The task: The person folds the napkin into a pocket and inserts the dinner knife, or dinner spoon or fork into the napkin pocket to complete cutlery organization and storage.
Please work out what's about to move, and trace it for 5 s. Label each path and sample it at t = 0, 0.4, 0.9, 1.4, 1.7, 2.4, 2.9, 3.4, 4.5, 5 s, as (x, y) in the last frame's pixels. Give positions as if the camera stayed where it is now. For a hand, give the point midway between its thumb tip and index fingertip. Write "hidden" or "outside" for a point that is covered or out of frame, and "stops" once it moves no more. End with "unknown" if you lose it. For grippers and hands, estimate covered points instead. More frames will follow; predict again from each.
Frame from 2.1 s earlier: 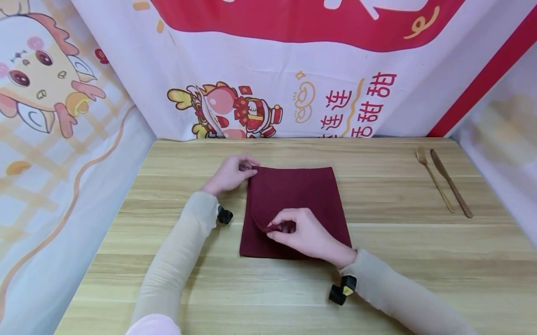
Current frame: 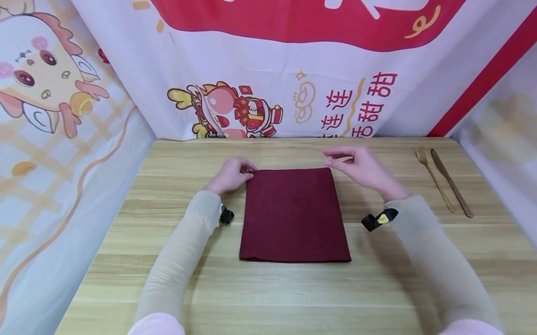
dark red cloth napkin: (293, 213) (294, 213) (295, 217) (299, 226) (300, 228) (296, 199) stops
left hand: (251, 172) (252, 170) (255, 171) (258, 180) (258, 182) (255, 158) (254, 156) (259, 173) (257, 241) (251, 239)
right hand: (321, 157) (317, 163) (313, 171) (324, 180) (329, 182) (325, 159) (321, 154) (318, 173) (328, 229) (338, 233)

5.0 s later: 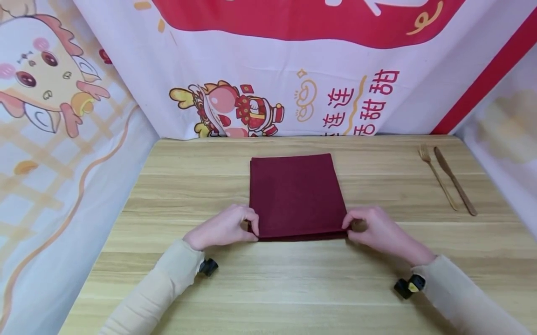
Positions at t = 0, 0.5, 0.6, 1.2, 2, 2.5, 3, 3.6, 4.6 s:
left hand: (254, 238) (253, 239) (254, 239) (261, 224) (262, 160) (256, 158) (257, 164) (256, 165) (256, 172)
right hand: (341, 232) (343, 237) (343, 239) (346, 222) (344, 224) (345, 232) (345, 233) (345, 233) (358, 216)

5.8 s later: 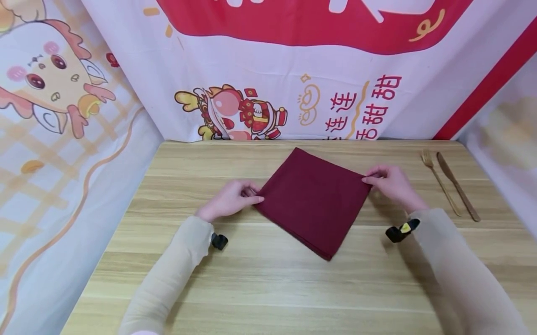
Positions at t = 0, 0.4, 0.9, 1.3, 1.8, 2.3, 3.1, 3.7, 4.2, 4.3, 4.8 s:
left hand: (258, 198) (259, 208) (259, 220) (260, 227) (259, 233) (255, 227) (286, 202) (323, 212) (337, 223) (338, 225) (338, 232)
right hand: (359, 178) (354, 170) (346, 163) (339, 159) (333, 156) (332, 157) (350, 175) (358, 201) (358, 221) (358, 223) (353, 228)

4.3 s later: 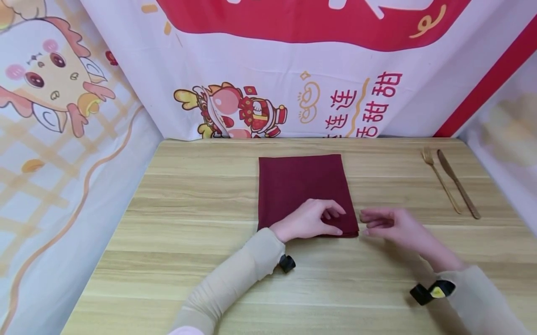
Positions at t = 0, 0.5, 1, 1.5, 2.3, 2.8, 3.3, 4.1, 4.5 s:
dark red cloth napkin: (305, 192) (305, 193) (304, 193) (303, 192) (302, 190) (320, 205) (316, 202) (308, 200) (308, 200)
left hand: (338, 223) (338, 229) (338, 228) (343, 222) (338, 215) (323, 194) (312, 184) (290, 167) (281, 160)
right hand: (358, 221) (353, 225) (347, 226) (344, 225) (343, 222) (346, 215) (343, 223) (350, 231) (350, 232)

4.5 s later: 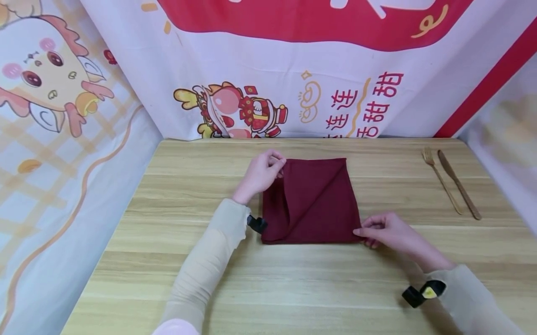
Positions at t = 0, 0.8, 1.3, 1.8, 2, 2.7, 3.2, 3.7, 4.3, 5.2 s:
left hand: (281, 160) (270, 151) (266, 153) (263, 158) (262, 159) (258, 157) (255, 168) (259, 186) (259, 219) (258, 237)
right hand: (351, 232) (352, 233) (352, 234) (353, 234) (353, 233) (365, 207) (362, 183) (352, 168) (342, 160) (336, 157)

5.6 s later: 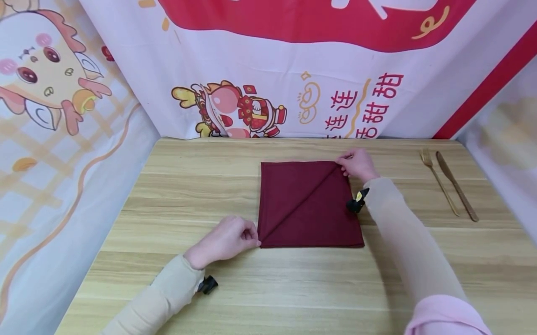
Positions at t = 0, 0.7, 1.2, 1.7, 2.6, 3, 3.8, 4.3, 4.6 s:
left hand: (254, 243) (253, 233) (252, 185) (254, 163) (257, 157) (260, 166) (262, 169) stops
right hand: (333, 160) (338, 155) (340, 150) (328, 162) (271, 227) (259, 241) (257, 240) (257, 234) (259, 232)

